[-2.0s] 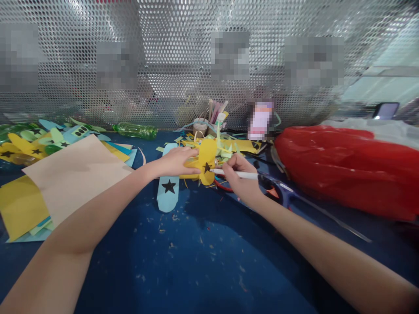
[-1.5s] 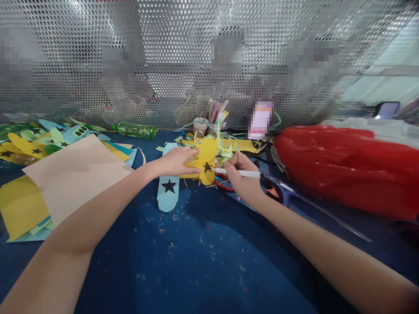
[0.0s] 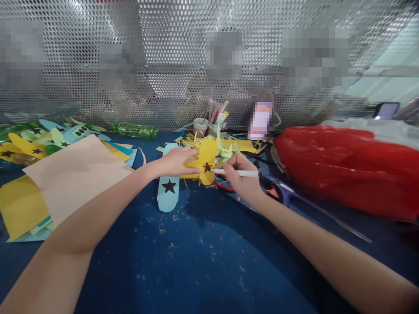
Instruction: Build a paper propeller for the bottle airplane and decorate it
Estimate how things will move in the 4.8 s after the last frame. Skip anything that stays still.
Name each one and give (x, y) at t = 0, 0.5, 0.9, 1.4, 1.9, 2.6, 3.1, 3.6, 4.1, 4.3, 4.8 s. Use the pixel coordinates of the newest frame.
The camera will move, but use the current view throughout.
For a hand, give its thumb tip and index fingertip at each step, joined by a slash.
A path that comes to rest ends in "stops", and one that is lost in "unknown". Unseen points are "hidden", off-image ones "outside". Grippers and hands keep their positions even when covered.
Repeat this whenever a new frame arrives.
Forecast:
white marker pen: (236, 173) (237, 172) (237, 173) (241, 170) (239, 170) (238, 170) (239, 169) (249, 163) (235, 164) (230, 167) (227, 172)
bottle airplane with blue and yellow paper wings: (187, 171) (187, 172) (187, 172) (188, 172) (188, 172) (187, 171) (187, 171) (188, 171) (184, 168) (184, 167) (184, 163)
left hand: (200, 172)/(199, 157) (201, 172)/(198, 158) (200, 172)/(199, 158) (200, 172)/(197, 158) (200, 173)/(197, 159) (200, 172)/(199, 158) (200, 172)/(198, 159) (201, 172)/(203, 152) (176, 142)/(176, 142) (155, 148)/(154, 149) (159, 173)/(160, 160)
right hand: (222, 164)/(232, 171) (222, 164)/(232, 172) (223, 164)/(234, 171) (228, 160)/(237, 169) (224, 160)/(234, 169) (224, 160)/(234, 169) (224, 159)/(234, 168) (246, 146)/(243, 160) (224, 155)/(224, 160) (223, 171)/(223, 164) (231, 169)/(224, 161)

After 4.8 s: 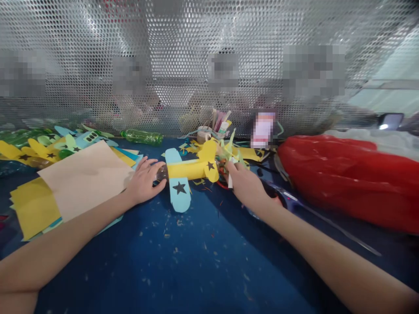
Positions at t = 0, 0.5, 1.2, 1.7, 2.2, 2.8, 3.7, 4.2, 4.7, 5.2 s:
white marker pen: (230, 179) (273, 161) (222, 198) (220, 205) (221, 197) (249, 204) (218, 200) (215, 202) (213, 204) (214, 206)
bottle airplane with blue and yellow paper wings: (188, 169) (188, 169) (202, 186) (201, 187) (201, 187) (199, 186) (200, 191) stops
left hand: (164, 179)/(165, 166) (165, 178)/(164, 170) (177, 197)/(181, 185) (170, 198)/(168, 170) (175, 199)/(176, 169) (175, 194)/(179, 178) (180, 206)/(186, 188) stops
right hand: (234, 176)/(227, 169) (259, 149)/(263, 151) (211, 190)/(212, 191) (206, 198)/(209, 199) (207, 190)/(210, 190) (229, 194)/(235, 195) (204, 194)/(213, 200) (203, 196)/(211, 201) (200, 199)/(208, 204) (202, 201)/(210, 208)

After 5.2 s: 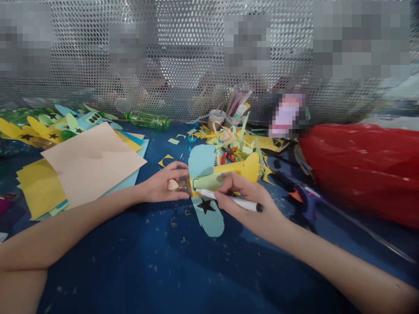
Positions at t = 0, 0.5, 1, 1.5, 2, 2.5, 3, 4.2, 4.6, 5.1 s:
white marker pen: (230, 200) (241, 195) (242, 192) (235, 193) (261, 184) (252, 181) (246, 184) (254, 180) (251, 180) (264, 173)
right hand: (216, 193)/(224, 201) (226, 185)/(237, 193) (226, 181)/(236, 188) (221, 184)/(229, 190) (243, 167)/(245, 180) (231, 168)/(244, 180) (224, 172)/(237, 182) (233, 168)/(248, 179) (230, 168)/(243, 179) (243, 160)/(259, 174)

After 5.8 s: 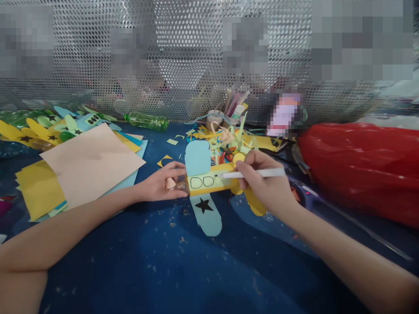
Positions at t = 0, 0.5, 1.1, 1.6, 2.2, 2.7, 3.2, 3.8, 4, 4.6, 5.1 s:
white marker pen: (253, 174) (253, 176) (260, 171) (259, 180) (225, 213) (226, 215) (226, 212) (226, 214) (227, 211) (226, 213) (226, 215)
left hand: (187, 197)/(197, 174) (187, 197)/(197, 174) (186, 197)/(197, 175) (186, 195)/(194, 174) (187, 198)/(196, 176) (186, 200)/(197, 179) stops
right hand: (232, 160)/(249, 173) (234, 168)/(249, 177) (242, 163)/(256, 173) (239, 161)/(247, 179) (208, 209)/(212, 209) (216, 205)/(218, 212) (216, 203)/(219, 207) (215, 203)/(218, 208) (216, 203)/(218, 206) (215, 203)/(218, 208) (215, 205)/(218, 210)

